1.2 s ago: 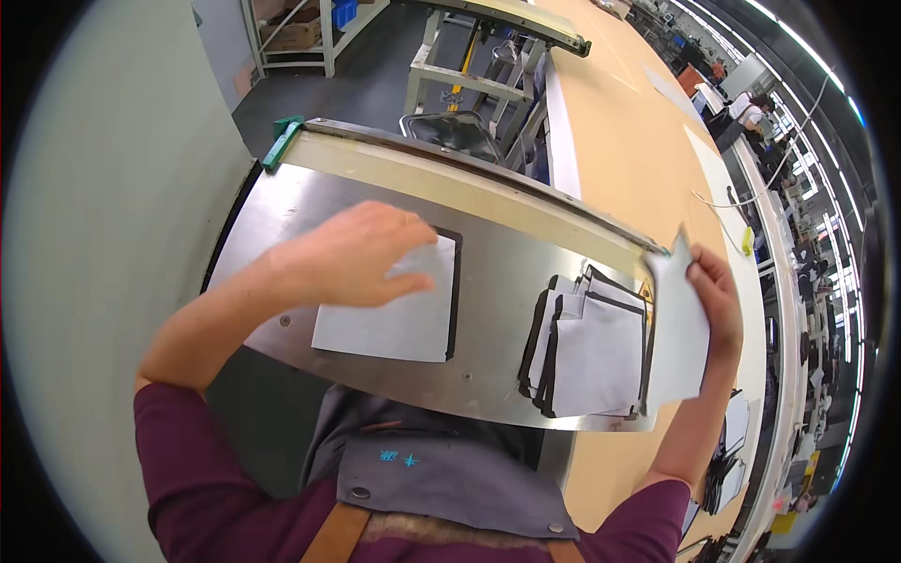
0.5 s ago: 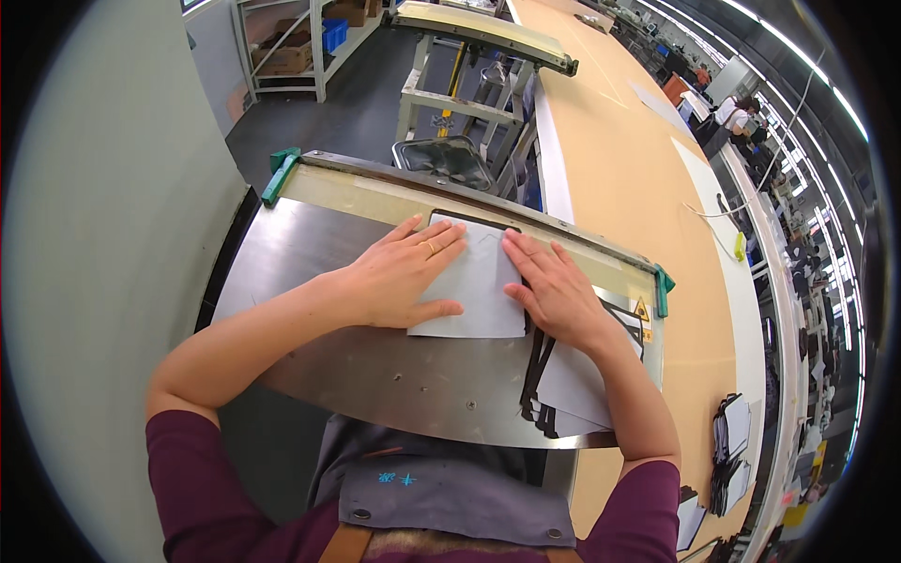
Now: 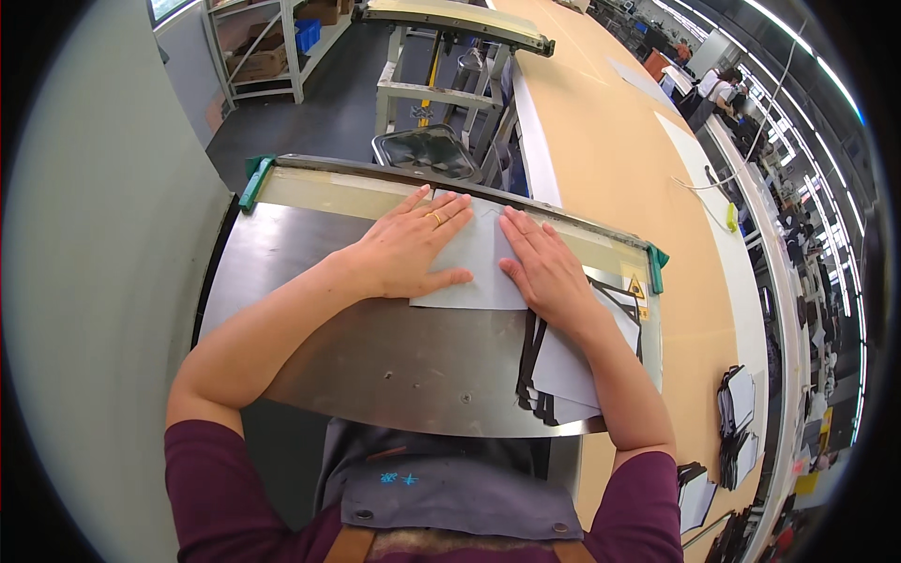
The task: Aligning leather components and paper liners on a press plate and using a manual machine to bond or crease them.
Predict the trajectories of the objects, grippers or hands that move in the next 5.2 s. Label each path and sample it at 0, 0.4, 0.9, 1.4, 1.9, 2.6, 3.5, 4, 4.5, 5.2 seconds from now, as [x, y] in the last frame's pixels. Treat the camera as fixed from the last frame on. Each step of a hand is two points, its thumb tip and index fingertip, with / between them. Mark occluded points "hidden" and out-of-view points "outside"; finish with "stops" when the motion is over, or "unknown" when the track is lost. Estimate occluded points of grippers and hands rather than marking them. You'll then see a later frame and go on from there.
leather piece with pale paper liner: [469, 252] [469, 254] [457, 248] [430, 208] [556, 446] [584, 362] hidden hidden hidden hidden
stack of black leather pieces with liners: [570, 366] [570, 366] [570, 366] [570, 366] [570, 366] [577, 361] [602, 363] [582, 321] [634, 344] [629, 445]
left hand: [465, 276]/[465, 208] [457, 271]/[448, 214] [416, 211]/[405, 199] [387, 178]/[377, 167] [528, 372]/[530, 363] [525, 409]/[540, 336] [557, 354]/[566, 259] [551, 333]/[574, 276] [623, 342]/[624, 315] [618, 470]/[642, 450]
right hand: [502, 262]/[506, 219] [501, 263]/[507, 221] [482, 245]/[498, 191] [439, 242]/[463, 203] [592, 394]/[600, 373] [593, 334]/[607, 309] [623, 365]/[651, 319] [590, 358]/[657, 308] [638, 412]/[651, 387] [633, 478]/[650, 464]

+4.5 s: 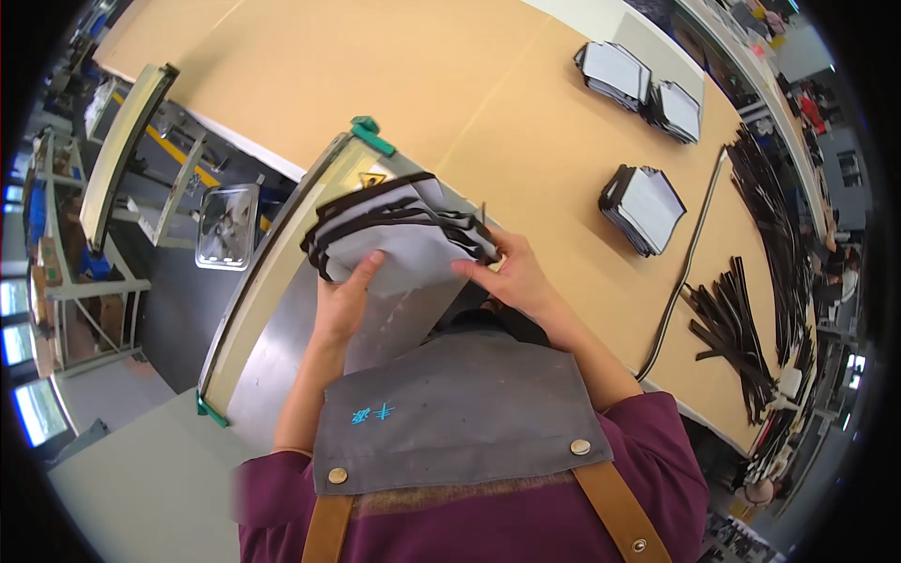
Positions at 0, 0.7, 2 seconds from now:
stack of black leather pieces with liners: [398, 236] [539, 218] [542, 228]
left hand: [382, 258]/[370, 231] [552, 240]/[556, 207] [515, 205]/[512, 189]
right hand: [458, 268]/[455, 232] [570, 235]/[573, 213] [564, 209]/[569, 205]

